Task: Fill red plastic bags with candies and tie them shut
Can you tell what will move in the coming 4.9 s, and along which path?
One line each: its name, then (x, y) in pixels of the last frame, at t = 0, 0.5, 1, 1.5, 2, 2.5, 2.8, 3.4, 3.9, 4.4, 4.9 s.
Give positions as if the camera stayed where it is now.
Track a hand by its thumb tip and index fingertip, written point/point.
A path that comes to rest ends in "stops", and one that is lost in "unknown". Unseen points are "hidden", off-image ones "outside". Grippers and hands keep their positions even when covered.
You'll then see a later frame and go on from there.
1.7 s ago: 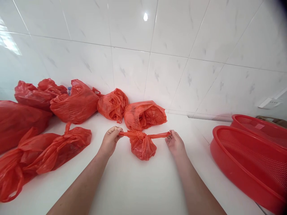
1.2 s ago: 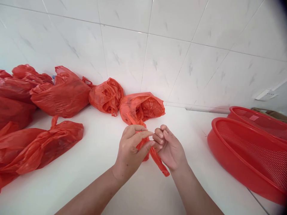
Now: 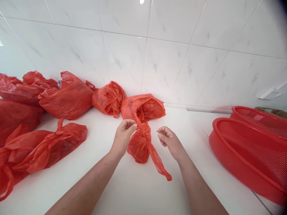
small filled red plastic bag: (140, 145) (142, 145) (154, 146) (150, 149) (150, 141) (146, 143) (144, 147) (143, 152) (143, 156) (142, 159) (148, 163)
left hand: (137, 125)/(136, 124) (143, 123)/(143, 125) (146, 140)/(143, 148) (140, 144)/(148, 136) (133, 141)/(139, 126) (136, 135)/(136, 135) (137, 134)/(136, 137) (132, 131)/(134, 134) (133, 132)/(135, 135) (137, 133)/(138, 141) (155, 153)/(149, 130)
right hand: (158, 135)/(158, 135) (148, 140)/(149, 136) (160, 130)/(157, 131) (152, 142)/(153, 127) (160, 137)/(157, 134) (160, 131)/(160, 132) (154, 133)/(153, 132) (163, 133)/(158, 125) (160, 131)/(164, 142) (155, 133)/(146, 130) (150, 134)/(148, 139)

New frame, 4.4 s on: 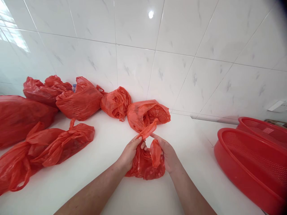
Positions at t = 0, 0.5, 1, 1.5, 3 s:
small filled red plastic bag: (147, 162) (153, 166) (145, 167) (149, 168) (156, 161)
left hand: (143, 137)/(143, 145) (160, 157)/(154, 135) (142, 136)/(145, 148) (152, 144)/(153, 147) (148, 161)/(157, 153)
right hand: (160, 138)/(151, 135) (155, 139)/(153, 144) (156, 142)/(146, 141) (152, 145)/(149, 143) (167, 136)/(165, 137)

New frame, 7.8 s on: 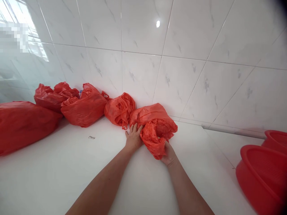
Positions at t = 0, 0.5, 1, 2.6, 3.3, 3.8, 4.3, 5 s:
thin red plastic bag with handles: (155, 142) (146, 160) (155, 169) (166, 167) (178, 157) (171, 162) (148, 154) (166, 161)
crumpled empty red plastic bag: hidden hidden (126, 166) (117, 135) (107, 155) stops
right hand: (158, 139)/(155, 139) (154, 149)/(151, 148) (174, 150)/(173, 148) (174, 170)/(175, 166) (190, 161)/(194, 159) (181, 160)/(182, 165) (156, 180)/(160, 169) (200, 160)/(199, 160)

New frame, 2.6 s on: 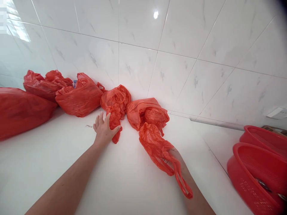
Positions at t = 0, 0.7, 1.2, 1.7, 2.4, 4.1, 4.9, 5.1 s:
thin red plastic bag with handles: (157, 148) (167, 140) (161, 143) (143, 137) (157, 143) (147, 156) (149, 156) (151, 155)
crumpled empty red plastic bag: (115, 121) (110, 132) stops
left hand: (118, 125)/(112, 116) (143, 154)/(140, 158) (146, 151)/(146, 147) (150, 149)/(147, 150) (129, 132)/(128, 127) (143, 155)/(148, 159) (142, 164)/(144, 147) (143, 161)/(146, 147)
right hand: (163, 149)/(164, 147) (176, 143)/(179, 142) (169, 143)/(170, 146) (149, 156)/(152, 149) (184, 142)/(183, 142) (158, 163)/(158, 144) (160, 154)/(160, 145) (157, 159)/(157, 146)

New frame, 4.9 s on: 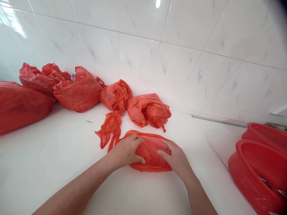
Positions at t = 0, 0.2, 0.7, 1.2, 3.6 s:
red perforated plastic basket: (261, 177) (261, 177) (261, 177) outside (268, 194)
handful of red and white wrapped candies: hidden hidden hidden outside (210, 139)
left hand: (143, 160)/(145, 143) (144, 157)/(147, 144) (135, 134)/(136, 134) (133, 132)/(134, 133) (132, 132)/(132, 128)
right hand: (161, 150)/(161, 141) (158, 155)/(158, 142) (210, 148)/(213, 141) outside/(260, 195) (214, 143)/(207, 131)

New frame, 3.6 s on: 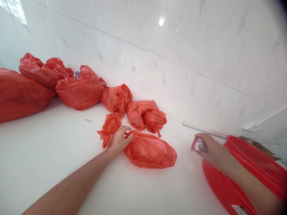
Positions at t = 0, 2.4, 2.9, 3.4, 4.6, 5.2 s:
thin red plastic bag with handles: (149, 151) (149, 151) (149, 151) (146, 153) (152, 146) (152, 138)
handful of red and white wrapped candies: (199, 145) (142, 147) (142, 147) (142, 147) (142, 147) hidden
few red and gold wrapped candies: hidden hidden (198, 147) (155, 145) (157, 145) hidden
left hand: (132, 134)/(132, 130) (132, 136)/(134, 134) (132, 136)/(134, 134) (133, 136)/(134, 134) (129, 132)/(131, 127) (133, 115)/(135, 108)

